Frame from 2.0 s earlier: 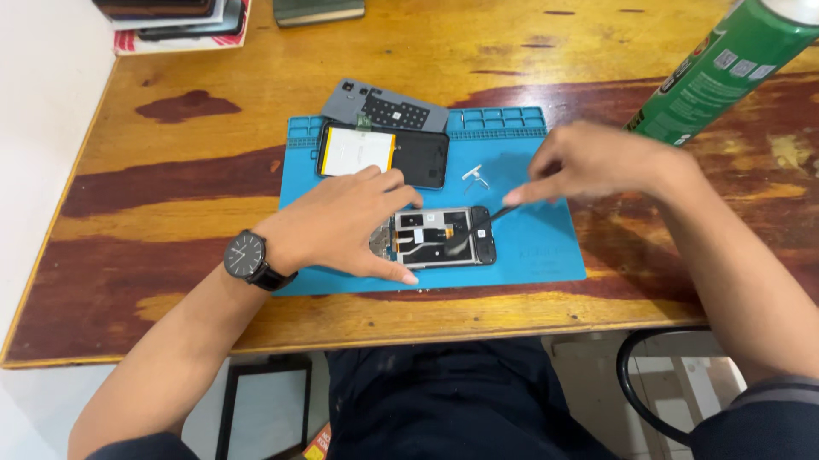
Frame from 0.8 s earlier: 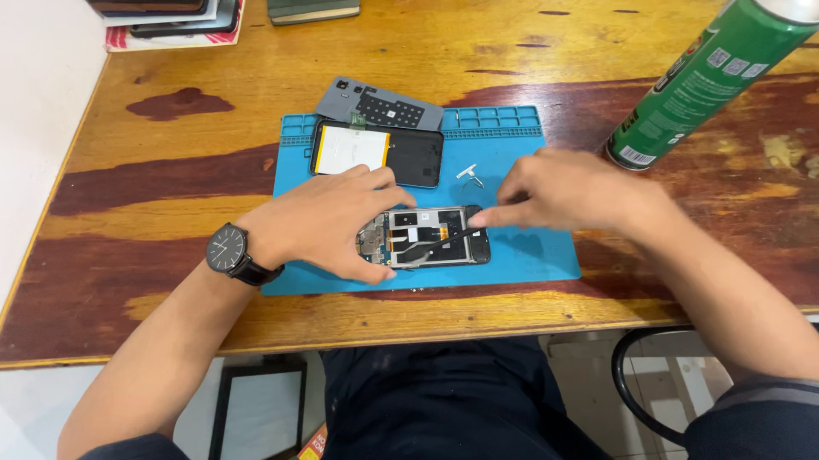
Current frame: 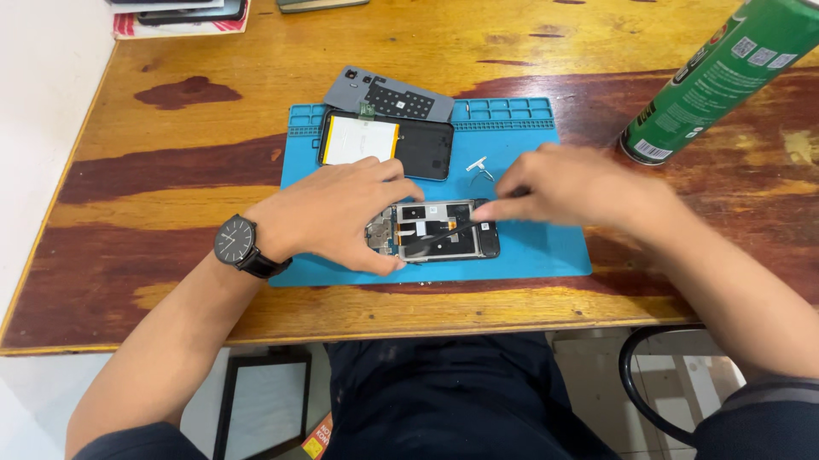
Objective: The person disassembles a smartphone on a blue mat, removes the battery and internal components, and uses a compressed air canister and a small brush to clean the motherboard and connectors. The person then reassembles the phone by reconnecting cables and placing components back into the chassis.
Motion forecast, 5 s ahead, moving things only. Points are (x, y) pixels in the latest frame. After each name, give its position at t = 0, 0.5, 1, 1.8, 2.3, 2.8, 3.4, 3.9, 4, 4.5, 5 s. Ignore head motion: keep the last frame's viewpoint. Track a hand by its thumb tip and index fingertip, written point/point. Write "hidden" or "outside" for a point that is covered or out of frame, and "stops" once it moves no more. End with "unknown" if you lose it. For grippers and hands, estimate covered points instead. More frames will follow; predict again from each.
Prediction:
black cleaning brush: (471, 221) (492, 197) (500, 184) (523, 209) (521, 178) (487, 175) (499, 166) (521, 129) (511, 155) (518, 148) (528, 146)
left hand: (395, 266)/(413, 202) (401, 272)/(413, 198) (392, 267)/(404, 202) (432, 273)/(441, 223) (431, 269)/(440, 219) (451, 256)/(439, 231) (436, 268)/(427, 194) (431, 268)/(436, 192) (435, 270)/(455, 183) (442, 269)/(475, 181) (434, 259)/(459, 170)
right hand: (485, 222)/(508, 205) (499, 201)/(533, 192) (500, 186)/(538, 184) (526, 196)/(579, 192) (535, 175)/(582, 166) (513, 154)/(506, 139) (510, 103)/(510, 111) (539, 79)/(539, 80) (523, 97)/(525, 93) (521, 102)/(531, 93) (539, 99)/(564, 81)

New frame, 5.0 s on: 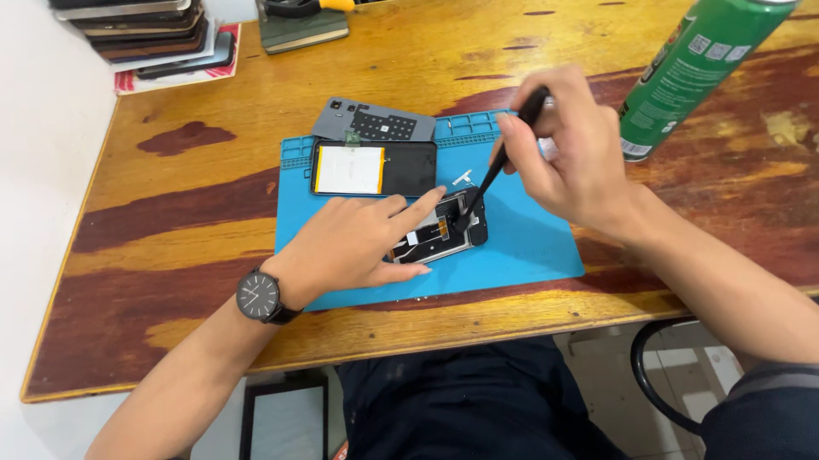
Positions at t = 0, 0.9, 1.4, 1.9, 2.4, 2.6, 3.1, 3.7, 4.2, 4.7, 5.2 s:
black cleaning brush: (499, 160) (511, 141) (495, 136) (478, 178) (477, 163) (462, 167) (443, 176) (469, 168) (517, 214) (510, 192) (510, 192)
opened smartphone chassis with exposed circuitry: (420, 234) (416, 233) (415, 234) (417, 235) (415, 235) (415, 237) (413, 236) (413, 237) (408, 247) stops
left hand: (424, 275)/(440, 186) (421, 272)/(429, 183) (419, 273)/(429, 186) (423, 274)/(427, 187) (419, 276)/(423, 194) (424, 275)/(424, 192) (424, 276)/(419, 190) (421, 276)/(420, 195) (395, 286)/(426, 206) (403, 285)/(424, 207) (402, 287)/(423, 210)
right hand: (504, 115)/(525, 96) (537, 95)/(555, 81) (505, 97)/(516, 91) (491, 131)/(508, 124) (486, 119)/(511, 120) (477, 127)/(504, 130) (471, 136)/(499, 140) (498, 149)/(541, 150) (503, 168)/(506, 148) (476, 193)/(477, 180) (474, 186)/(479, 172)

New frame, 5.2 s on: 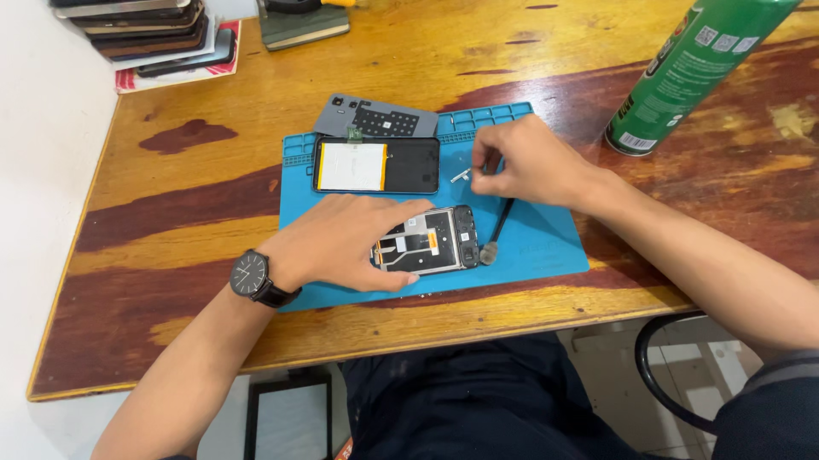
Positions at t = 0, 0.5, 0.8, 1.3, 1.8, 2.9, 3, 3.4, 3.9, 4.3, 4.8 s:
left hand: (405, 282)/(426, 206) (410, 280)/(423, 205) (408, 278)/(418, 215) (411, 238)/(419, 209) (413, 242)/(419, 210) (412, 243)/(418, 211) (412, 242)/(418, 210) (411, 243)/(419, 209) (408, 243)/(419, 213) (413, 243)/(415, 216) (417, 256)/(426, 203)
right hand: (476, 182)/(481, 168) (446, 223)/(425, 218) (438, 232)/(418, 224) (435, 233)/(418, 225) (436, 231)/(418, 225) (435, 232)/(418, 223) (435, 233)/(418, 224) (436, 231)/(417, 225) (435, 226)/(422, 221) (437, 226)/(422, 222) (465, 172)/(448, 162)

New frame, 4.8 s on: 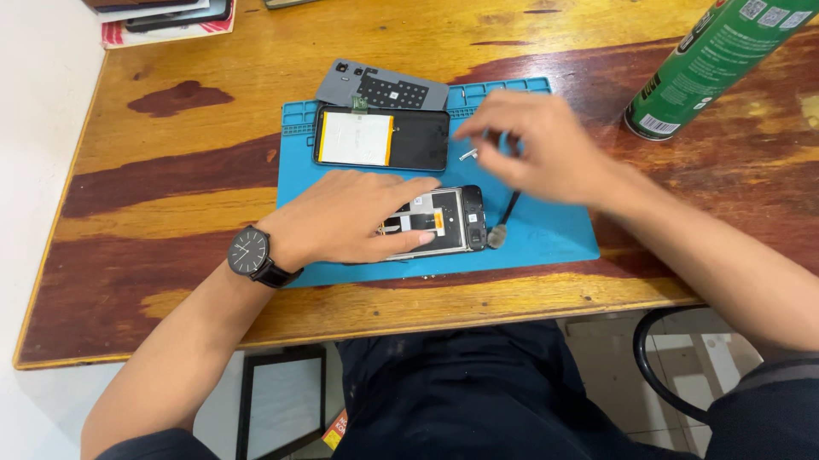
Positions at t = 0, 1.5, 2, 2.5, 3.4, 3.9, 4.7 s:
black cleaning brush: (516, 192) (561, 197) (571, 208) (577, 194) stops
left hand: (426, 239)/(436, 184) (423, 231)/(437, 183) (377, 277)/(426, 183) (404, 258)/(416, 201) (409, 261)/(420, 207) (410, 266)/(424, 204) (411, 274)/(413, 211)
right hand: (479, 152)/(462, 141) (559, 190)/(527, 169) (552, 203)/(534, 171) (445, 264)/(414, 177) (435, 252)/(427, 193) (435, 256)/(427, 195) (436, 254)/(439, 193)

